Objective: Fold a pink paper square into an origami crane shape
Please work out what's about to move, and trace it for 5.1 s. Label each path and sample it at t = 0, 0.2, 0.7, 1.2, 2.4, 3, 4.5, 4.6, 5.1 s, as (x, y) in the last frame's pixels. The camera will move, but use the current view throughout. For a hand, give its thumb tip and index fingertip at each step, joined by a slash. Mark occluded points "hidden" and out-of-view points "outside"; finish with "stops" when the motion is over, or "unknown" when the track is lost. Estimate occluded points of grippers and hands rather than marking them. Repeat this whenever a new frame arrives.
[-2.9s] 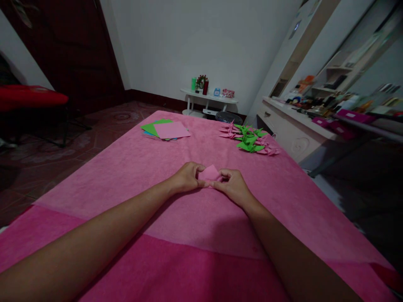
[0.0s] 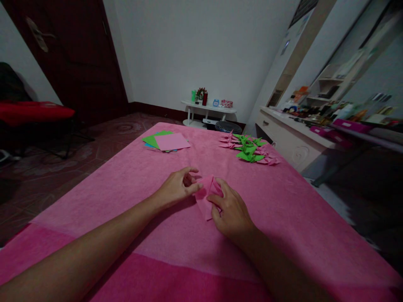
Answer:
left hand: (200, 186)/(201, 173) (203, 194)/(205, 178) (197, 193)/(198, 192) (199, 192)/(200, 194) (201, 192)/(197, 198) (200, 196)/(202, 195) (203, 193)/(199, 196) stops
right hand: (216, 207)/(206, 199) (216, 207)/(207, 200) (217, 204)/(207, 197) (217, 199)/(208, 197) (216, 201)/(208, 198) stops

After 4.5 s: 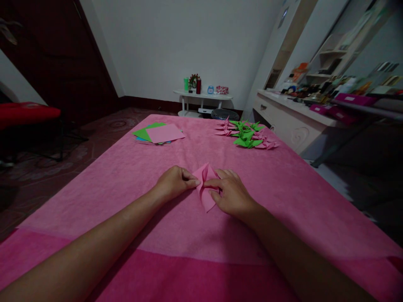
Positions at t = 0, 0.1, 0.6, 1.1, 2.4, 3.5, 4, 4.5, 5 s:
right hand: (211, 190)/(203, 186) (211, 190)/(203, 186) (210, 190)/(201, 184) (212, 189)/(206, 189) (209, 191)/(197, 190) (208, 203)/(209, 208) (207, 210)/(210, 219) (206, 213)/(206, 221) (207, 214)/(202, 220)

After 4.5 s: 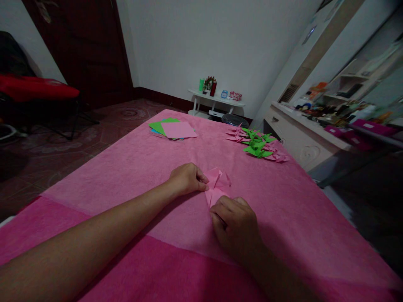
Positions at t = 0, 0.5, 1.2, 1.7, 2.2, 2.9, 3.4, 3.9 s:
left hand: (207, 188)/(205, 183) (206, 188)/(206, 184) (209, 193)/(207, 182) (210, 193)/(206, 183) (209, 187)/(206, 183) (215, 179)/(209, 181) (215, 176)/(212, 179) (219, 173)/(205, 183)
right hand: (216, 213)/(215, 220) (216, 214)/(212, 219) (216, 214)/(212, 220) (215, 213)/(209, 219) (216, 227)/(211, 228) (217, 230)/(211, 229) (215, 230)/(211, 229) (213, 228)/(210, 228)

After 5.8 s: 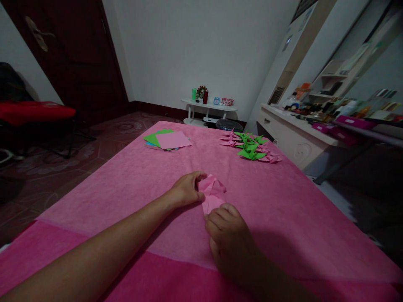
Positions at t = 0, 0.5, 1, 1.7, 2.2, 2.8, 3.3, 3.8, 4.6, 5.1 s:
left hand: (202, 196)/(207, 176) (205, 193)/(198, 195) (208, 193)/(201, 194) (204, 192)/(199, 195) (203, 195)/(200, 186) (203, 194)/(200, 183) stops
right hand: (215, 237)/(208, 238) (214, 237)/(209, 239) (214, 238)/(208, 239) (214, 239)/(208, 239) (217, 217)/(211, 214) (224, 187)/(220, 174) (217, 188)/(218, 189) (220, 184)/(212, 186) (215, 181)/(214, 184) (215, 178)/(217, 175)

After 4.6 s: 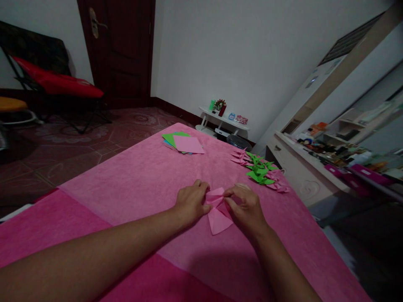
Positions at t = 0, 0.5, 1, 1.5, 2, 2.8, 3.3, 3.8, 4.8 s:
left hand: (209, 205)/(209, 192) (210, 206)/(209, 192) (210, 205)/(209, 192) (211, 205)/(208, 192) (212, 205)/(209, 192) (210, 206)/(209, 192) (210, 206)/(209, 191) (212, 205)/(211, 194) (219, 216)/(218, 216)
right hand: (227, 196)/(226, 199) (227, 194)/(230, 191) (217, 206)/(220, 196) (218, 202)/(215, 198) (218, 202)/(216, 199) (223, 198)/(218, 201) (227, 191)/(222, 190) (232, 219)/(235, 224) (237, 204)/(235, 214)

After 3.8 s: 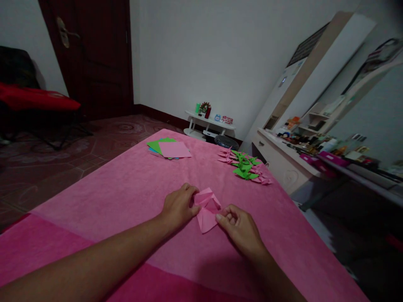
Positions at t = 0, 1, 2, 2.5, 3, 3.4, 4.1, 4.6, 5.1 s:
left hand: (199, 206)/(199, 196) (206, 215)/(206, 215) unknown
right hand: (218, 216)/(222, 220) (222, 201)/(221, 211) (215, 207)/(217, 211) (217, 207)/(216, 210) (216, 207)/(212, 199) (214, 208)/(212, 196) (215, 208)/(211, 196) (213, 207)/(211, 192) (216, 195)/(210, 192)

